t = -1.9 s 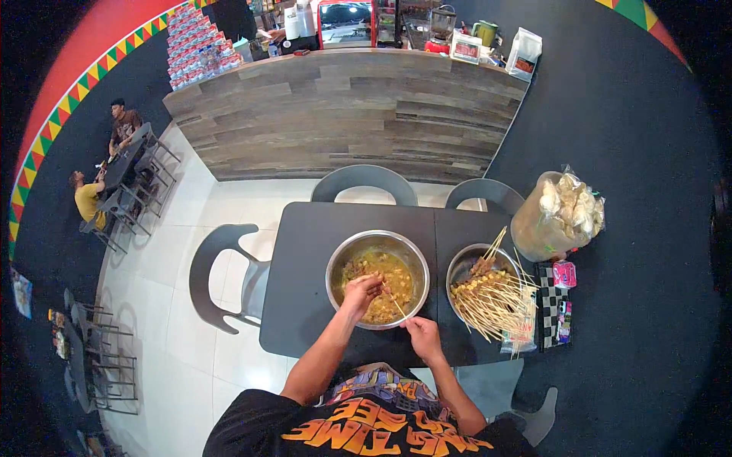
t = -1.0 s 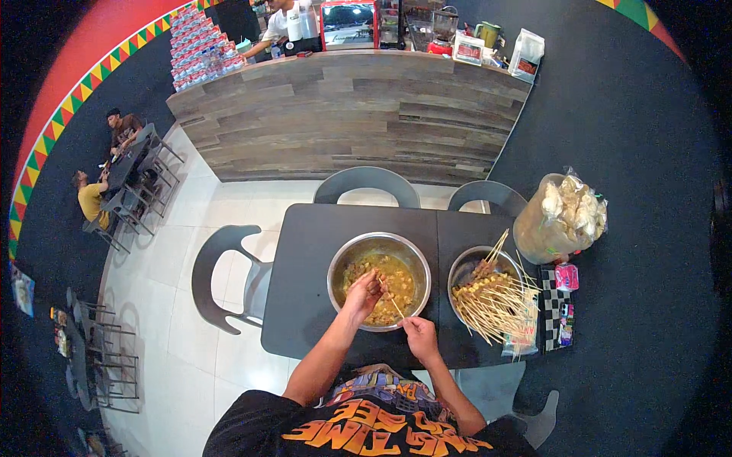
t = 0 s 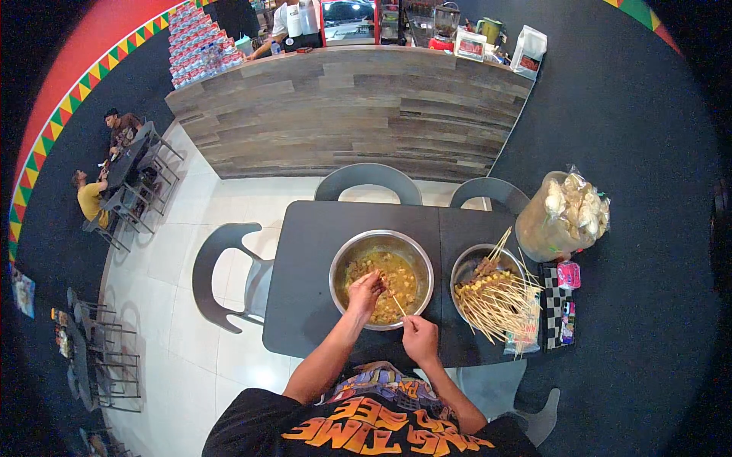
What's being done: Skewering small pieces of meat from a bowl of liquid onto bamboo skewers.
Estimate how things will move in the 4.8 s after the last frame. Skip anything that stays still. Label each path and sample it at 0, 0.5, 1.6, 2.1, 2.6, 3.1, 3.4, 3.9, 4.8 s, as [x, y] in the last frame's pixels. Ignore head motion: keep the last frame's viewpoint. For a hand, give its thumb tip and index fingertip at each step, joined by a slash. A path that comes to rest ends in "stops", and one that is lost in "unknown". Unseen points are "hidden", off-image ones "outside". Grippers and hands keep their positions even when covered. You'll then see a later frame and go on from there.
handful of meat pieces: [379, 283] [382, 280] [380, 276] [377, 275] [379, 274] [368, 270] [377, 269] [383, 271] [380, 276]
left hand: [377, 272]/[381, 274] [381, 273]/[385, 275] [374, 273]/[379, 266] [371, 272]/[376, 263] [375, 269]/[379, 259] [367, 262]/[371, 255] [371, 265]/[374, 258] [377, 269]/[382, 262] [376, 266]/[381, 264]
right hand: [408, 317]/[405, 318] [408, 316]/[405, 320] [397, 316]/[389, 321] [388, 316]/[380, 322] [394, 318]/[385, 324] [406, 319]/[398, 323] [409, 320]/[402, 324] stops

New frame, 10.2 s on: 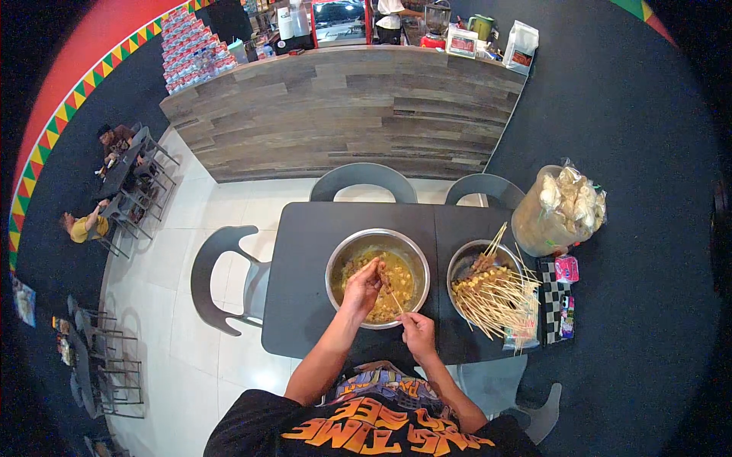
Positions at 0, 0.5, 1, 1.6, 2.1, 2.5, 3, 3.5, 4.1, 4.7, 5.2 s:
bamboo skewer with meat: [390, 291] [390, 290] [389, 289] [389, 289] [389, 290] [387, 291] [387, 292] [390, 291] [385, 285] [368, 286] [359, 283]
left hand: [372, 264]/[380, 259] [375, 268]/[379, 258] [374, 265]/[376, 255] [372, 264]/[374, 255] [368, 262]/[375, 257] [370, 264]/[377, 260] [373, 268]/[378, 266] [375, 268]/[380, 264] [376, 267]/[381, 259] [366, 273]/[373, 273] [358, 277]/[366, 278]
right hand: [404, 317]/[398, 321] [404, 316]/[397, 321] [402, 316]/[397, 320] [403, 314]/[400, 317] [403, 315]/[403, 317] [402, 316]/[402, 320] [401, 317]/[395, 324] [403, 314]/[399, 320] [399, 308]/[391, 314] [378, 312]/[372, 316] [370, 306]/[361, 312]

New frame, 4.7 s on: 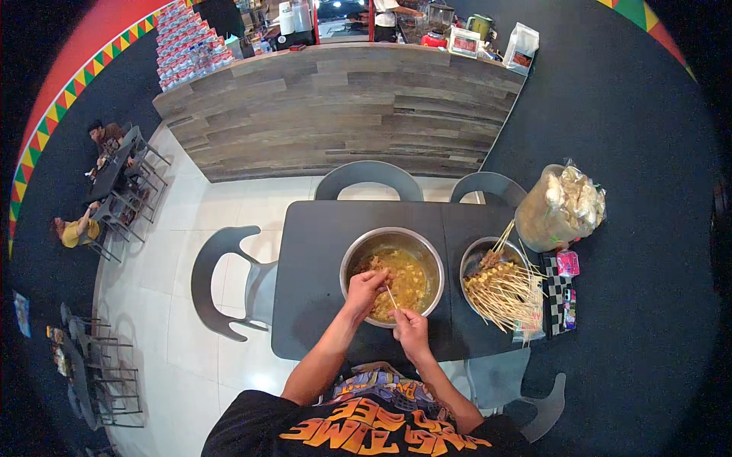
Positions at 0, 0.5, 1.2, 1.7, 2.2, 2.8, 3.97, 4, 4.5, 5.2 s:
bamboo skewer with meat: [387, 286] [378, 284] [408, 280] [430, 282] [422, 280] [407, 285] [439, 280] [440, 280] [499, 257] [509, 248]
left hand: [384, 272]/[391, 273] [377, 278]/[384, 278] [404, 274]/[409, 276] [424, 273]/[429, 277] [412, 266]/[419, 265] [397, 265]/[404, 265] [416, 262]/[420, 253] [418, 262]/[421, 254] [419, 271]/[419, 266] [388, 285]/[387, 281]
right hand: [398, 311]/[392, 315] [391, 306]/[382, 312] [418, 302]/[410, 308] [442, 300]/[436, 307] [433, 301]/[426, 306] [420, 304]/[414, 310] [451, 302]/[444, 308] [452, 302]/[445, 307] [506, 278]/[504, 279] [519, 236]/[521, 230]

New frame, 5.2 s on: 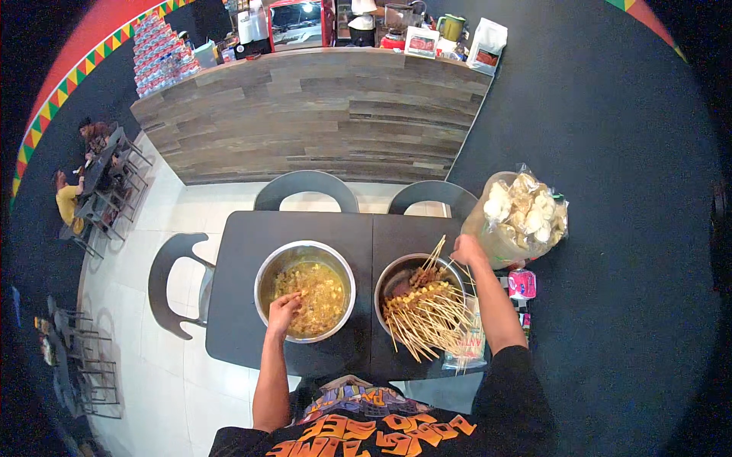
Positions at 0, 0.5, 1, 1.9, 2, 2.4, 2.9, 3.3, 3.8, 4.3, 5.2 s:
bamboo skewer: hidden hidden hidden [457, 386] [459, 391] [466, 387] [378, 347] [364, 334] [363, 344] [318, 315] [319, 313]
right hand: [458, 253]/[461, 246] [501, 365]/[499, 366] [463, 366]/[463, 366] [456, 407]/[456, 405] [460, 415]/[461, 413] [508, 392]/[509, 388] [381, 314]/[373, 310] [359, 317]/[350, 314] [360, 331]/[351, 328] [327, 328]/[324, 325] [329, 327]/[323, 328]

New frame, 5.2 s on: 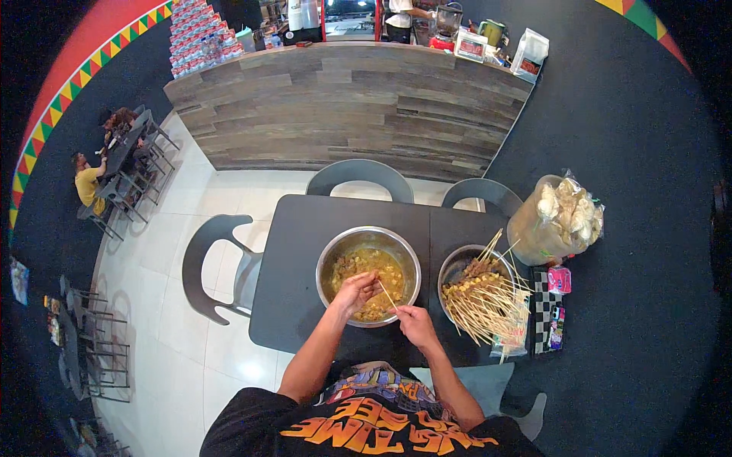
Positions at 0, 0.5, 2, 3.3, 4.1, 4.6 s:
handful of meat pieces: [373, 286] [371, 286] [380, 284] [377, 280] [380, 279] [378, 269]

